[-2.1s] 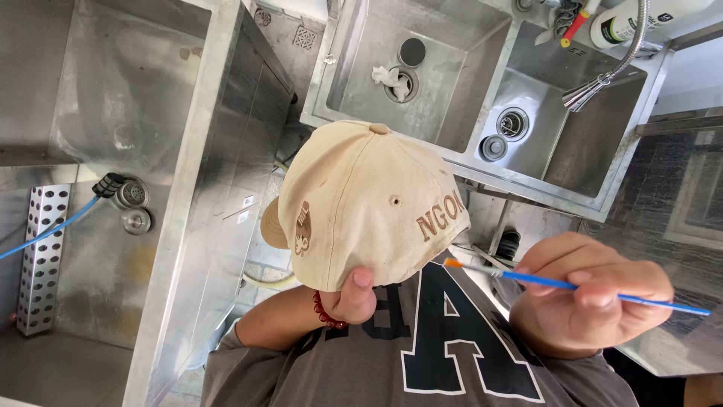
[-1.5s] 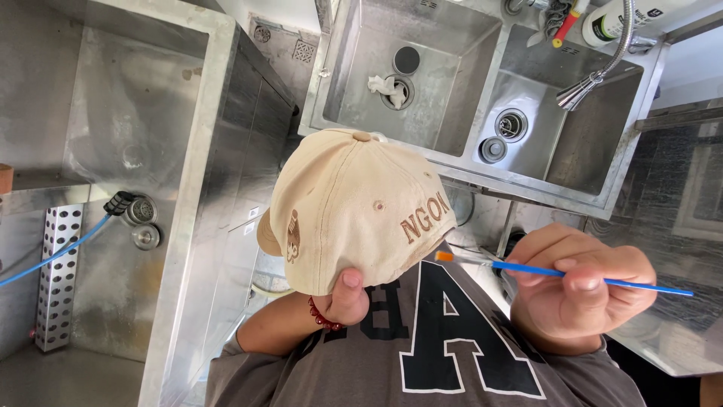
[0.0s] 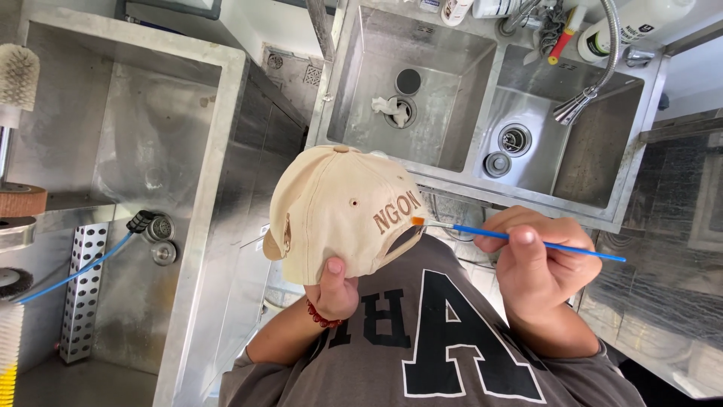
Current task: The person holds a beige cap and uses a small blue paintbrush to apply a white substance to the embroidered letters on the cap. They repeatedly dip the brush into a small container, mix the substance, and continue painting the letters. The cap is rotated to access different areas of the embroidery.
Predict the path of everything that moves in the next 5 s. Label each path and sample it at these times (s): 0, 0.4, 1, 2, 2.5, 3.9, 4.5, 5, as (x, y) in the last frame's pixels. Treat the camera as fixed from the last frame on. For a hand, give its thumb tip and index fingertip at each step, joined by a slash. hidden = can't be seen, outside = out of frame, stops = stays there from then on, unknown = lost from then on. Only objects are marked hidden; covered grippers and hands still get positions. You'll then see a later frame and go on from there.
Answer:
beige embroidered cap: (341, 213) (346, 205) (293, 274) (284, 185) (265, 188) (238, 201) stops
small blue paintbrush: (514, 239) (535, 193) outside (444, 107) (389, 105) (315, 148) stops
white bottle with orange-striped label: (455, 10) (455, 10) outside (425, 195) (379, 201) (307, 228) stops
left hand: (337, 262)/(330, 217) (334, 246)/(324, 205) (296, 303)/(277, 281) (266, 234)/(276, 181) (247, 254)/(261, 184) (225, 249)/(244, 189) (229, 250)/(256, 188) (232, 246)/(261, 186)
right hand: (525, 233)/(512, 237) (548, 184)/(541, 186) outside (426, 175)/(408, 145) (356, 150)/(380, 149) (269, 188)/(310, 177) (266, 193)/(314, 178) (267, 191)/(318, 180)

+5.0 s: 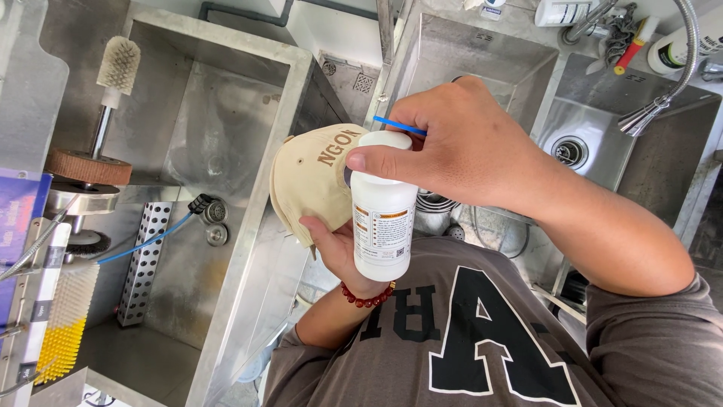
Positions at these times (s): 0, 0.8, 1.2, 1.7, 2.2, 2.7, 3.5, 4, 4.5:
left hand: (300, 222)/(330, 171) (302, 225)/(337, 173) (302, 225)/(335, 176) (304, 223)/(337, 175) (305, 224)/(338, 175) (304, 224)/(335, 175) (304, 222)/(336, 174) (307, 221)/(342, 175) (310, 220)/(345, 174)

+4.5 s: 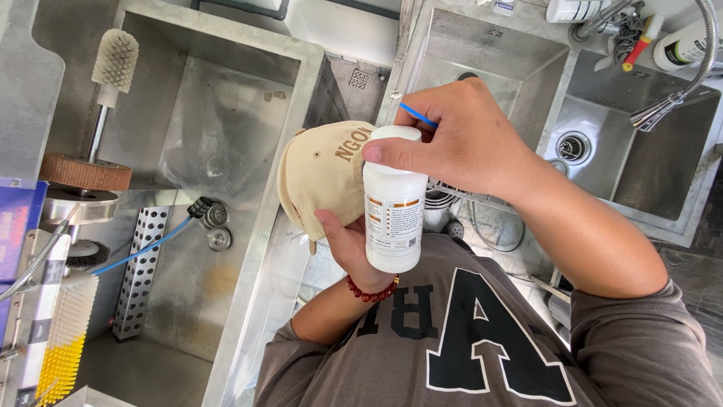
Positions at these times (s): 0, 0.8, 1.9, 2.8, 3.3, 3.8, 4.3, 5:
beige embroidered cap: (321, 177) (323, 175) (327, 163) (391, 157) (424, 163) (442, 165) (442, 172) (418, 186)
small blue paintbrush: (423, 118) (424, 116) (435, 110) (517, 82) (565, 69) (607, 71) (587, 83) (521, 109)
white bottle with orange-striped label: (393, 201) (394, 199) (398, 191) (493, 171) (549, 162) (583, 166) (568, 176) (527, 187)
left hand: (315, 216)/(349, 169) (315, 213)/(350, 166) (318, 201)/(352, 158) (395, 210)/(414, 152) (439, 210)/(448, 151) (459, 211)/(469, 152) (447, 206)/(463, 151) (425, 222)/(438, 164)
right hand: (373, 154)/(411, 151) (374, 151)/(417, 150) (381, 152)/(425, 143) (474, 130)/(487, 117) (529, 122)/(541, 110) (557, 135)/(577, 112) (535, 135)/(578, 112) (479, 148)/(530, 123)

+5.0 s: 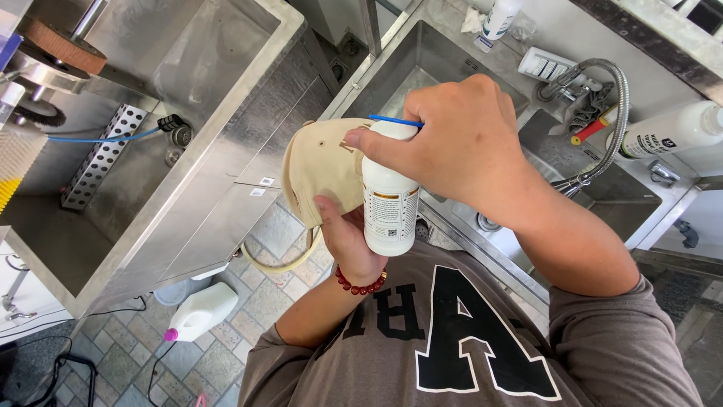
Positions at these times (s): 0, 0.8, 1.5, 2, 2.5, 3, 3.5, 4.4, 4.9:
beige embroidered cap: (324, 167) (317, 170) (310, 174) (274, 161) (241, 134) (229, 132) (229, 142) (233, 164) (227, 165)
small blue paintbrush: (404, 122) (381, 127) (368, 116) (320, 95) (280, 66) (330, 83) (330, 124) (323, 152) (329, 155)
white bottle with orange-striped label: (391, 192) (374, 205) (358, 203) (317, 181) (269, 149) (284, 144) (281, 142) (285, 153) (290, 156)
left hand: (315, 200)/(353, 156) (294, 206)/(338, 158) (284, 207)/(343, 166) (258, 194)/(315, 153) (225, 160)/(277, 123) (214, 167)/(253, 128) (222, 187)/(247, 150) (237, 211)/(261, 171) (234, 213)/(262, 163)
right hand: (355, 141)/(416, 139) (338, 165)/(374, 143) (322, 173)/(356, 143) (275, 149)/(314, 125) (230, 115)/(272, 96) (286, 102)/(285, 80) (292, 146)/(301, 66) (284, 179)/(314, 77) (290, 184)/(314, 80)

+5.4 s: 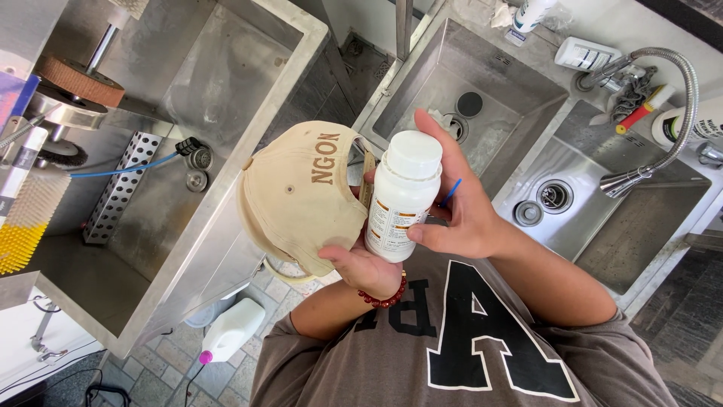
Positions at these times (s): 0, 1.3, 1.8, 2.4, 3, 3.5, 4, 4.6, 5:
beige embroidered cap: (302, 197) (300, 219) (298, 216) (310, 182) (317, 177) (318, 175) (315, 173) (316, 176) (320, 178)
small blue paintbrush: (451, 193) (461, 198) (453, 194) (457, 199) (458, 204) (457, 206) (457, 209) (452, 201) (449, 198)
white bottle with orange-striped label: (402, 197) (415, 206) (410, 201) (400, 198) stops
left hand: (317, 252)/(336, 187) (341, 266)/(353, 185) (329, 272)/(343, 192) (301, 238)/(333, 180) (299, 225)/(341, 163) (297, 223)/(339, 164) (294, 228)/(335, 165) (301, 222)/(349, 165) (304, 222)/(354, 164)
right hand: (410, 232)/(421, 113) (426, 244)/(436, 119) (422, 240)/(430, 116) (413, 237)/(432, 115) (417, 233)/(430, 118) (414, 236)/(426, 122) (410, 242)/(425, 124) (405, 240)/(423, 124) (404, 243)/(423, 124)

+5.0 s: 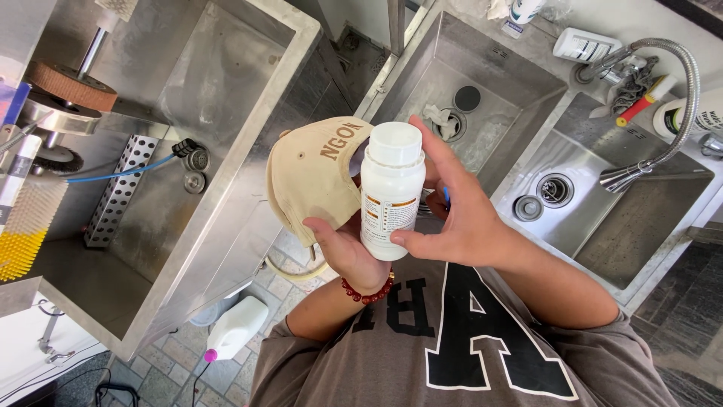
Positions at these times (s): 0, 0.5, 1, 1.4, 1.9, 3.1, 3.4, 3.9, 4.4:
beige embroidered cap: (315, 175) (336, 169) (339, 204) (313, 204) (294, 185) (303, 190) (294, 180) (290, 177) (299, 183)
small blue paintbrush: (446, 193) (561, 140) (580, 23) (579, 9) (434, 154) (423, 161) (421, 157) (417, 161) (412, 161)
white bottle with orange-striped label: (391, 193) (509, 136) (558, 33) (556, 10) (523, 28) stops
left hand: (300, 221)/(349, 161) (329, 209)/(320, 173) (309, 230)/(311, 199) (284, 230)/(287, 200) (266, 204)/(272, 179) (258, 202)/(279, 177) (259, 197)/(275, 171) (260, 195)/(276, 169) (271, 194)/(285, 175)
right hand: (401, 240)/(418, 118) (488, 168)/(516, 104) (539, 41)/(584, 16) (545, 30)/outside (432, 134)/(429, 149) (418, 155)/(421, 158) (416, 154)/(419, 157) (412, 155)/(415, 159) (405, 156)/(410, 160)

